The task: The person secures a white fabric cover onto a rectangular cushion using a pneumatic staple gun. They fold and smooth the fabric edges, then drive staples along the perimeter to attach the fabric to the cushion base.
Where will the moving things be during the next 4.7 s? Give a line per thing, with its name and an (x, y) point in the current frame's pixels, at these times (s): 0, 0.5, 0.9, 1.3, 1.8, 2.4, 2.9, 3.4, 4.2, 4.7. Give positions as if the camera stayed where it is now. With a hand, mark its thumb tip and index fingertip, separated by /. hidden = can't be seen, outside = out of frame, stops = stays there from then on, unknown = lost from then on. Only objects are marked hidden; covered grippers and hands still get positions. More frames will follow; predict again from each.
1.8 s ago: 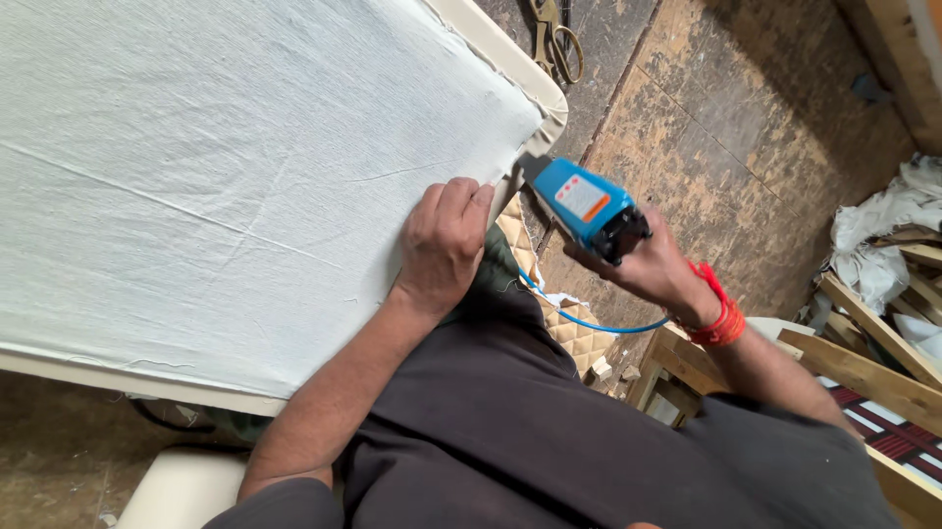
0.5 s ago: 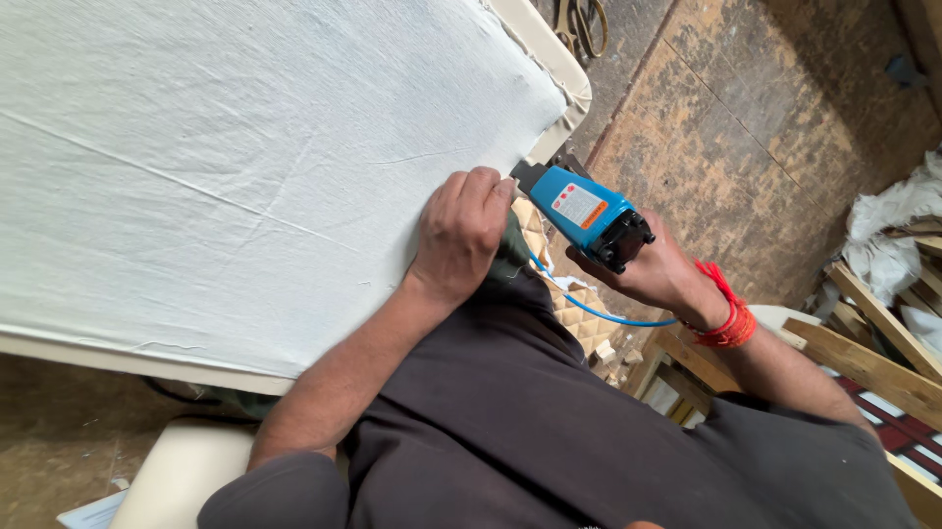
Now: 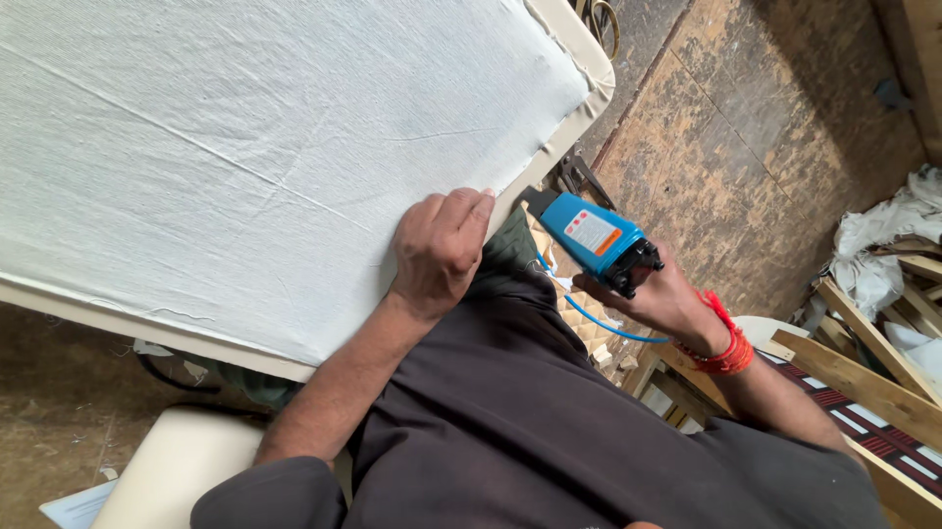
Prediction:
rectangular cushion with white fabric cover: (250, 140) (267, 145) (263, 155) (284, 150) (277, 158) (282, 160) (287, 156) (295, 167) (302, 172) (307, 178)
blue pneumatic staple gun: (595, 240) (592, 245) (579, 239) (600, 246) (566, 262) (553, 267) (581, 276) (568, 266) (540, 285) (554, 283)
left hand: (483, 204)/(487, 195) (495, 215)/(489, 217) (492, 212)/(489, 211) (473, 234)/(469, 213) (471, 237)/(471, 231) (470, 237)/(468, 232) (471, 232)/(471, 227) (447, 258)/(447, 250) (448, 265)/(446, 259) (431, 279)/(425, 276)
right hand: (578, 287)/(581, 261) (569, 292)/(576, 264) (564, 281)/(568, 257) (577, 295)/(585, 243) (547, 310)/(555, 269) (544, 311)/(539, 285) (556, 321)/(557, 285) (549, 311)/(557, 291) (523, 333)/(524, 303) (539, 335)/(538, 309)

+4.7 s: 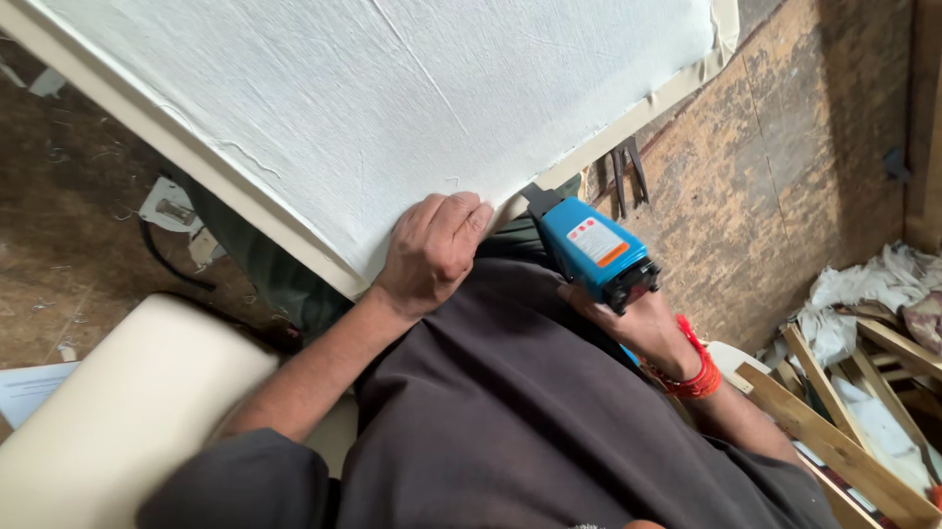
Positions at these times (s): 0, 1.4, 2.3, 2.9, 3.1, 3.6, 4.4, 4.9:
rectangular cushion with white fabric cover: (390, 66) (403, 83) (416, 65) (374, 2) (399, 26) (390, 50) (453, 66) (459, 71)
blue pneumatic staple gun: (596, 250) (564, 260) (675, 110) (687, 12) (681, 73) (644, 91) (582, 228) (574, 226)
left hand: (487, 210)/(481, 206) (486, 219)/(486, 208) (446, 228)/(449, 220) (486, 179)/(476, 156) (481, 185)/(479, 176) (482, 197)/(482, 191) (493, 207)/(492, 193) (497, 200)/(490, 201)
right hand: (570, 299)/(572, 274) (550, 303)/(551, 287) (689, 72)/(671, 85) outside (651, 65)/(666, 50) (612, 86)/(622, 77) (566, 284)/(572, 254) (558, 275)/(571, 259)

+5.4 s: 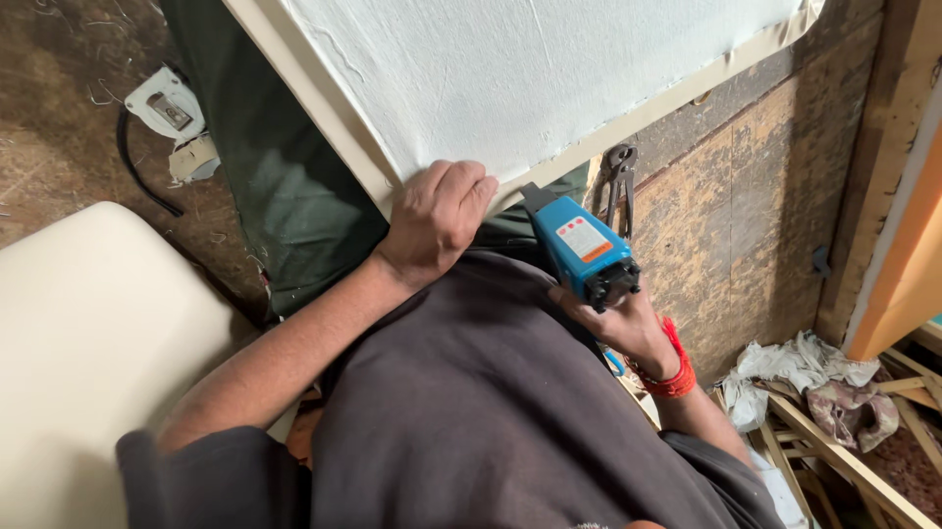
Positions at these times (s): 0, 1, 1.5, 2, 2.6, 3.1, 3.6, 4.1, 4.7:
rectangular cushion with white fabric cover: (515, 51) (508, 58) (514, 56) (512, 63) (524, 67) (519, 59) (533, 58) (512, 60) (522, 71)
blue pneumatic staple gun: (583, 247) (571, 246) (573, 246) (569, 247) (558, 248) (574, 256) (613, 237) (708, 45) (696, 102)
left hand: (487, 187)/(488, 178) (486, 194)/(487, 192) (484, 201)/(483, 172) (491, 195)/(486, 194) (490, 202)/(486, 201) (489, 202)/(487, 197) (468, 229)/(461, 189) (454, 216)/(458, 189) (452, 219)/(452, 196)
right hand: (553, 305)/(561, 275) (544, 292)/(553, 265) (542, 290)/(552, 264) (543, 290)/(555, 270) (547, 298)/(539, 285) (563, 302)/(557, 284) (575, 274)/(584, 263) (615, 37)/outside (475, 201)/(466, 190)

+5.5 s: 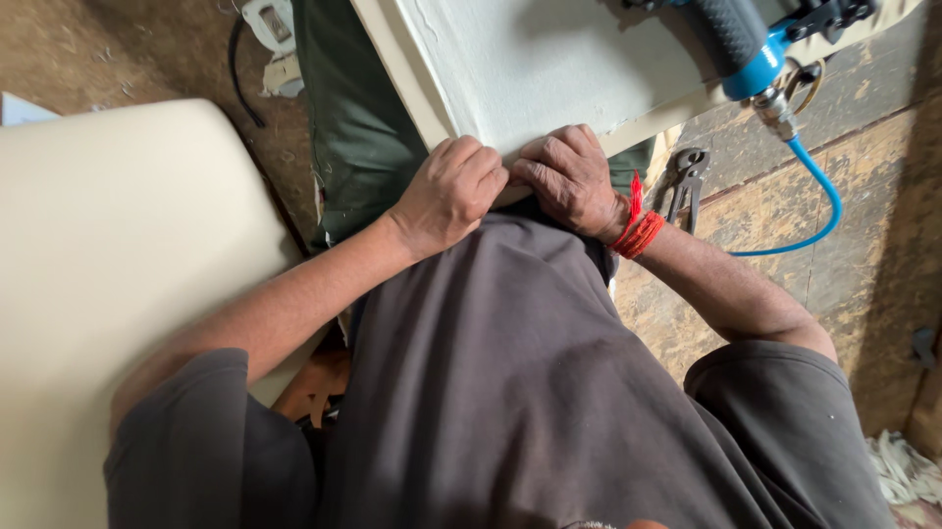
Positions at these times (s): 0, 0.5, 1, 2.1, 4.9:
rectangular cushion with white fabric cover: (589, 44) (584, 41) (472, 42) outside outside
left hand: (495, 176)/(487, 183) (497, 149)/(478, 134) (502, 232)/(478, 222) (542, 198)/(549, 186) (585, 199)/(564, 195)
right hand: (520, 177)/(515, 166) (568, 155)/(573, 146) (598, 207)/(594, 196) (570, 222)/(567, 216) unknown

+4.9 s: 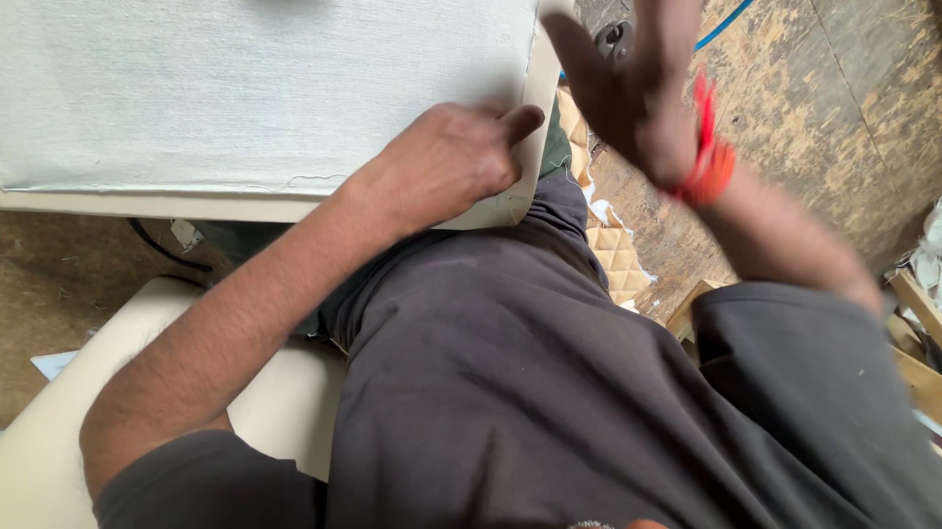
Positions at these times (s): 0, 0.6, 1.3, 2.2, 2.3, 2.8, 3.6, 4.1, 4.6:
rectangular cushion with white fabric cover: (265, 66) (304, 68) outside (293, 24) (295, 20) (319, 4) outside (285, 2) (277, 7)
left hand: (507, 168)/(486, 176) (238, 112)/(42, 27) (476, 227)/(468, 136) (209, 263)/(113, 247) (247, 234)/(158, 185) (559, 123)/(565, 125) (560, 140)/(556, 137) (565, 139)/(554, 137) (569, 121)/(564, 126)

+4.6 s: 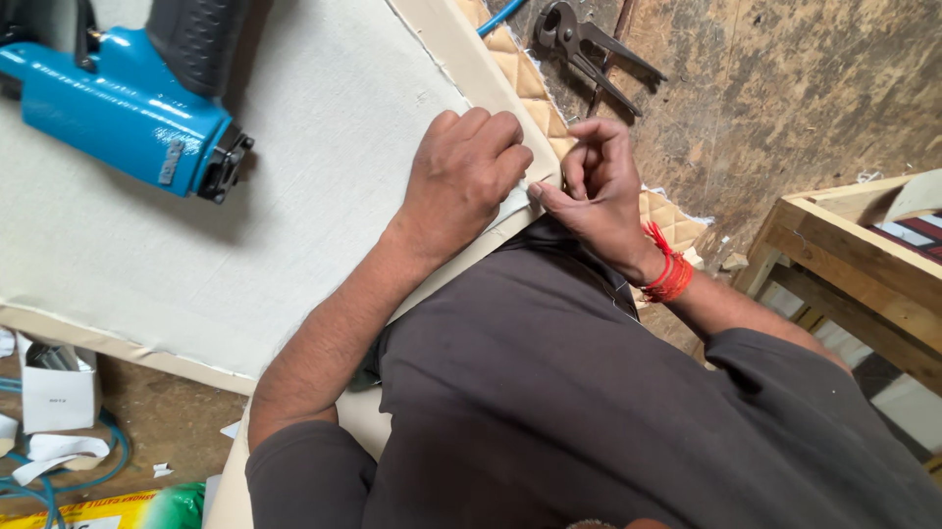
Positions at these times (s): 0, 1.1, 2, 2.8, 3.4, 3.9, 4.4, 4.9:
rectangular cushion with white fabric cover: (235, 191) (256, 200) (185, 174) (103, 189) (233, 222) (229, 250) (283, 233) (292, 237)
screwdriver with black and yellow handle: hidden hidden hidden hidden hidden (755, 59) (590, 214) (574, 250)
left hand: (516, 158)/(512, 166) (525, 191)/(514, 140) (444, 295)/(433, 192) (369, 256)/(246, 177) (413, 280)/(349, 198) (397, 242)/(391, 197) (417, 238)/(421, 194) (431, 236)/(442, 200)
right hand: (536, 188)/(569, 127) (603, 100)/(590, 77) (486, 123)/(451, 116) outside unknown

